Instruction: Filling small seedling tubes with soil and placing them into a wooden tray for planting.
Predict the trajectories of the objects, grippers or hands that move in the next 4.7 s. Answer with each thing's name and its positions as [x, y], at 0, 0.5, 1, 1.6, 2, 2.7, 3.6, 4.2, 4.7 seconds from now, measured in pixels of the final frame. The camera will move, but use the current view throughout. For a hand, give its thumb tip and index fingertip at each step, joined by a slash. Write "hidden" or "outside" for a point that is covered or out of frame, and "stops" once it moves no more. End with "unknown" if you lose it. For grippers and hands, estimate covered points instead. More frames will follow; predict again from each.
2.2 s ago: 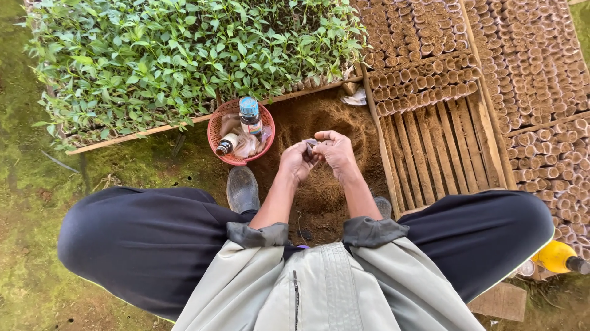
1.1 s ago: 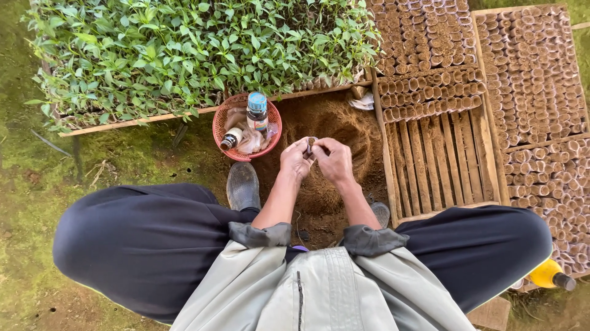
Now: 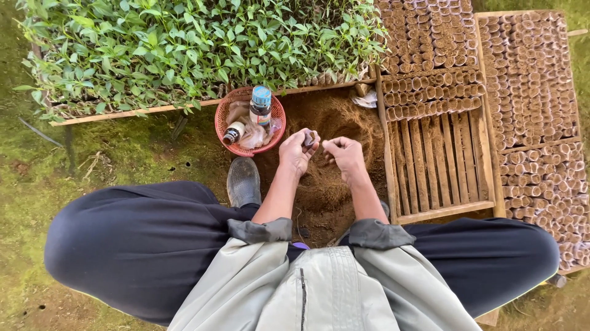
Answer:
small soil-filled plastic seedling tube: [309, 139] [313, 142] [315, 141] [316, 140] [315, 142] [311, 140] [320, 143] [321, 142] [314, 143]
right hand: [324, 144]/[326, 145] [325, 138]/[327, 142] [328, 137]/[324, 131] [326, 139]/[320, 129] [320, 147]/[315, 143] [307, 173]/[320, 166] [331, 143]/[328, 135] [326, 137]/[333, 130] [326, 159]/[332, 155]

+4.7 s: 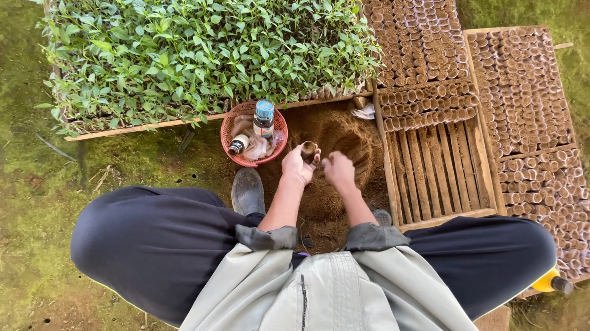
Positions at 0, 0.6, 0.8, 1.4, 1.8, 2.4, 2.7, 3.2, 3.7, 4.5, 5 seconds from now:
left hand: [300, 144]/[305, 145] [295, 139]/[304, 138] [297, 139]/[305, 137] [301, 139]/[308, 137] [302, 138]/[309, 134] [299, 139]/[309, 137] [305, 139]/[310, 136] [299, 137]/[303, 134] [300, 137]/[302, 134] [306, 136]/[309, 132] [309, 137]/[314, 132]
right hand: [321, 164]/[327, 160] [319, 178]/[314, 174] [323, 154]/[325, 147] [323, 139]/[328, 134] [310, 141]/[315, 140] [330, 132]/[332, 134] [315, 138]/[320, 137] [310, 190]/[315, 188] [325, 157]/[326, 151] [315, 138]/[323, 135] [322, 138]/[329, 139]

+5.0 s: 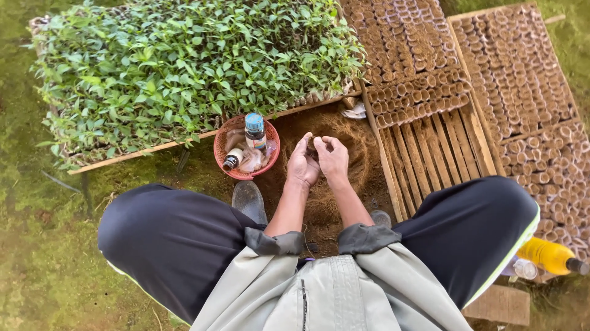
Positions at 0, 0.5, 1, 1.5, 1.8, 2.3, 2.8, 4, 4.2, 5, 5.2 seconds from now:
small soil-filled plastic seedling tube: [313, 145] [318, 149] [350, 142] [450, 103] [471, 96] [460, 97] [463, 99] hidden hidden hidden hidden
small translucent plastic seedling sleeve: hidden hidden hidden hidden hidden hidden hidden [333, 101] [333, 100] [338, 118] [333, 133]
left hand: [303, 139]/[308, 133] [309, 139]/[317, 136] [349, 138]/[348, 137] [415, 132]/[406, 136] [430, 129]/[420, 134] [423, 132]/[413, 139] [410, 138]/[402, 144] [299, 134]/[303, 137] [297, 135]/[301, 137] [320, 113]/[331, 127] [326, 122]/[330, 130]
right hand: [314, 139]/[322, 138] [319, 142]/[326, 143] [344, 137]/[346, 135] [455, 102]/[453, 101] [472, 93]/[473, 92] [463, 96]/[464, 94] [464, 94]/[466, 95] [333, 99]/[333, 97] [334, 98]/[333, 97] [339, 110]/[341, 112] [334, 122]/[338, 128]

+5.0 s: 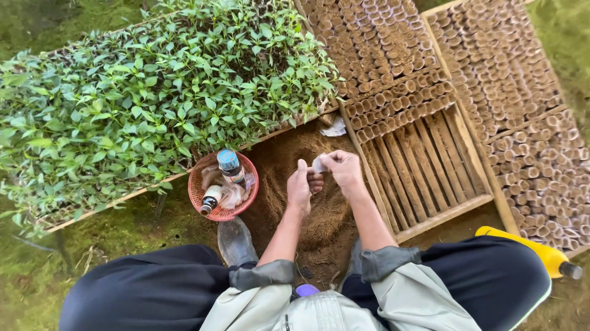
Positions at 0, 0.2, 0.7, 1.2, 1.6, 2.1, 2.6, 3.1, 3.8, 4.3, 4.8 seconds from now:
small translucent plastic seedling sleeve: [319, 165] [315, 180] [315, 200] [314, 202] [311, 200] [307, 199] [289, 193] [288, 191] [298, 195] stops
left hand: [300, 159]/[315, 171] [308, 167]/[313, 175] [303, 187]/[313, 194] [300, 196]/[299, 199] [312, 211]/[307, 193] [305, 201]/[306, 200] [283, 196]/[287, 195] [284, 194]/[286, 194] [297, 200]/[299, 200] stops
right hand: [320, 157]/[321, 159] [314, 172]/[319, 177] [323, 199]/[322, 195] [319, 202]/[319, 201] [316, 201]/[316, 199] [312, 201]/[312, 197] [298, 209]/[298, 194] [302, 215]/[300, 213] [299, 197]/[303, 196] [302, 199]/[304, 197] [308, 197]/[307, 194]

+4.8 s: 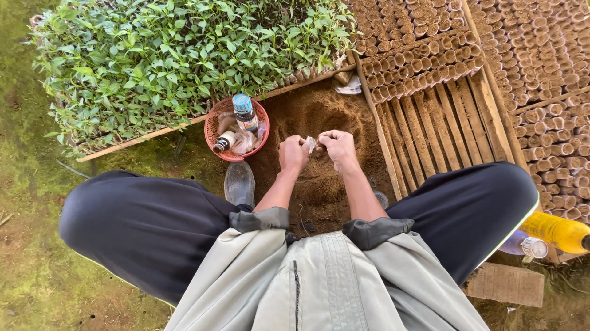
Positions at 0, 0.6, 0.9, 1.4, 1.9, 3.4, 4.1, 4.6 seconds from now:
left hand: [306, 146]/[308, 147] [309, 147]/[313, 146] [310, 146]/[314, 145] [308, 144]/[312, 144] [306, 142]/[308, 142] [304, 134]/[302, 126] stops
right hand: [319, 138]/[319, 136] [319, 143]/[314, 136] [321, 146]/[315, 139] [320, 145]/[319, 144] [314, 141]/[316, 137] [308, 135]/[311, 140] [308, 137]/[312, 142] [307, 141]/[310, 146]

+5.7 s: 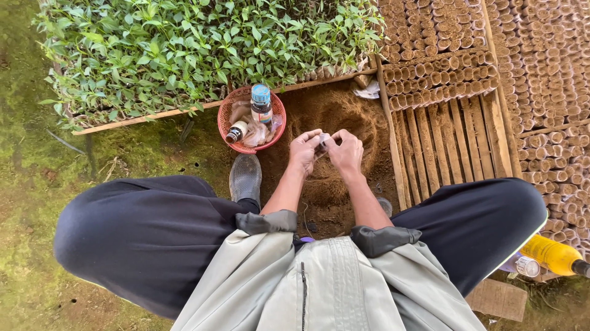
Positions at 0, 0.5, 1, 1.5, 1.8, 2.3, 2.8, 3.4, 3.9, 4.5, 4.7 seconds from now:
small translucent plastic seedling sleeve: [323, 140] [318, 145] [317, 144] [317, 140] [315, 144] [312, 145] [303, 144] [312, 139] [315, 141] [324, 147] [322, 145]
left hand: [319, 135]/[318, 130] [315, 133]/[320, 135] [310, 130]/[318, 132] [306, 130]/[313, 131] [312, 135]/[312, 131] [307, 135]/[310, 131] [296, 133]/[300, 129] [305, 128]/[308, 124] [306, 130]/[312, 128] [321, 137]/[320, 131] [317, 134]/[316, 129]
right hand: [326, 138]/[330, 144] [320, 138]/[322, 142] [327, 134]/[329, 139] [319, 146]/[323, 140] [315, 147]/[315, 145] [328, 139]/[326, 137] [322, 128]/[332, 105] [313, 177]/[317, 169] [335, 147]/[336, 143] [327, 155]/[328, 144] [321, 161]/[320, 154]

